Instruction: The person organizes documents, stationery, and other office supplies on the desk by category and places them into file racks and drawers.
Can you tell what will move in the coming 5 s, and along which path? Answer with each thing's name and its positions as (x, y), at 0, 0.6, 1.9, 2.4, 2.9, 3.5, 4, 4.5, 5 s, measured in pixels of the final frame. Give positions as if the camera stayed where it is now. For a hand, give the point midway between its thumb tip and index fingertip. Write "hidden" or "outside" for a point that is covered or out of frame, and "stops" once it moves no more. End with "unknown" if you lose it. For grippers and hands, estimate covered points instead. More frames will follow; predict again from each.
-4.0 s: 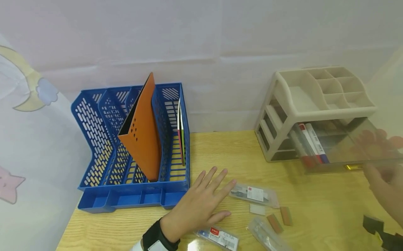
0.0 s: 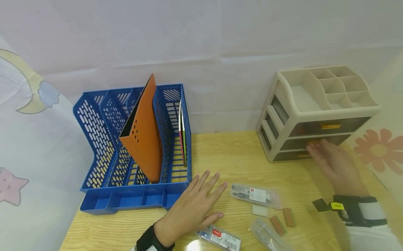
translucent drawer with gold handle: hidden (318, 148) (331, 164) stops
brown eraser: (289, 217) (289, 217) (289, 217) (289, 217) (289, 217) (289, 217) (286, 215) (285, 209) (284, 202)

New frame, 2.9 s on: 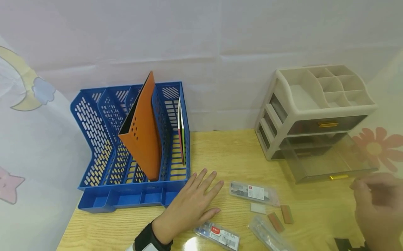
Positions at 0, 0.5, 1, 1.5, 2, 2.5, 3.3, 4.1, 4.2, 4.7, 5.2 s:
brown eraser: (286, 214) (286, 214) (283, 212) (283, 206) (283, 199) (282, 192) (307, 148) (299, 153) (299, 154) (299, 157) (299, 157)
right hand: (366, 182) (306, 197) (285, 210) (286, 212) (284, 209) (284, 195) (308, 148) (301, 154) (301, 154) (301, 152) (282, 169)

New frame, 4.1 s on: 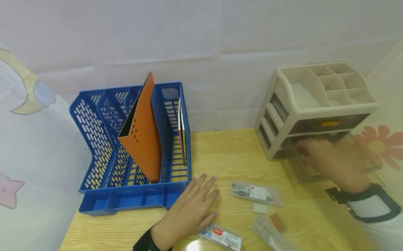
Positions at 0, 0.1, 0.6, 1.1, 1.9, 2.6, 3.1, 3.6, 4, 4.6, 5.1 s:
pink eraser: (276, 197) (276, 197) (276, 197) (276, 197) hidden hidden hidden hidden hidden (303, 161) (318, 148)
clear compass case with white label: (254, 192) (254, 192) (254, 192) (254, 192) (253, 192) (243, 190) stops
right hand: (303, 154) (302, 154) (303, 152) (284, 170) (264, 193) (254, 188) (273, 199) (277, 196) (274, 194) (304, 161) (321, 144)

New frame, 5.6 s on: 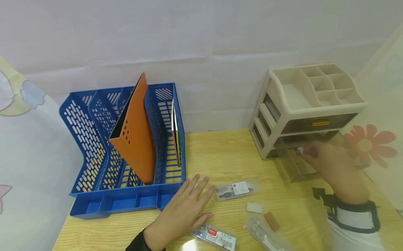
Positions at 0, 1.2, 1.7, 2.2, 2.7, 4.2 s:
brown eraser: (271, 221) (271, 221) (271, 221) hidden hidden (317, 148)
right hand: (308, 152) (305, 146) (281, 177) (267, 208) (273, 217) (317, 150)

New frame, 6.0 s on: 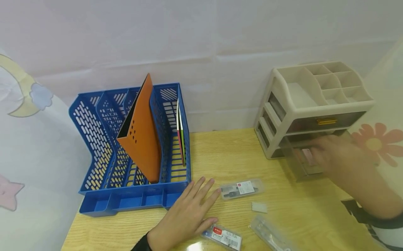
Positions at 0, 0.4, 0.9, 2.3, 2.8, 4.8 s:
white eraser: (259, 207) (259, 207) (259, 207) (261, 184) (303, 160) (330, 154)
left hand: (223, 207) (233, 217) (241, 219) (249, 213) (246, 214) (228, 209)
right hand: (317, 149) (287, 173) (263, 203) (272, 195) (312, 166) unknown

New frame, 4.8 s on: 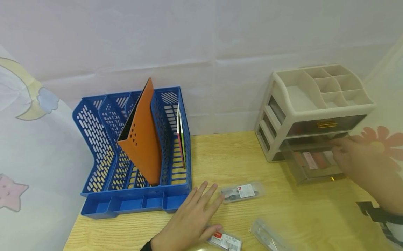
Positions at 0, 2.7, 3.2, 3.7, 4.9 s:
translucent drawer with gold handle: (327, 164) hidden (311, 142) stops
translucent drawer with gold handle: (299, 154) (299, 154) (299, 154) (299, 154) (309, 167)

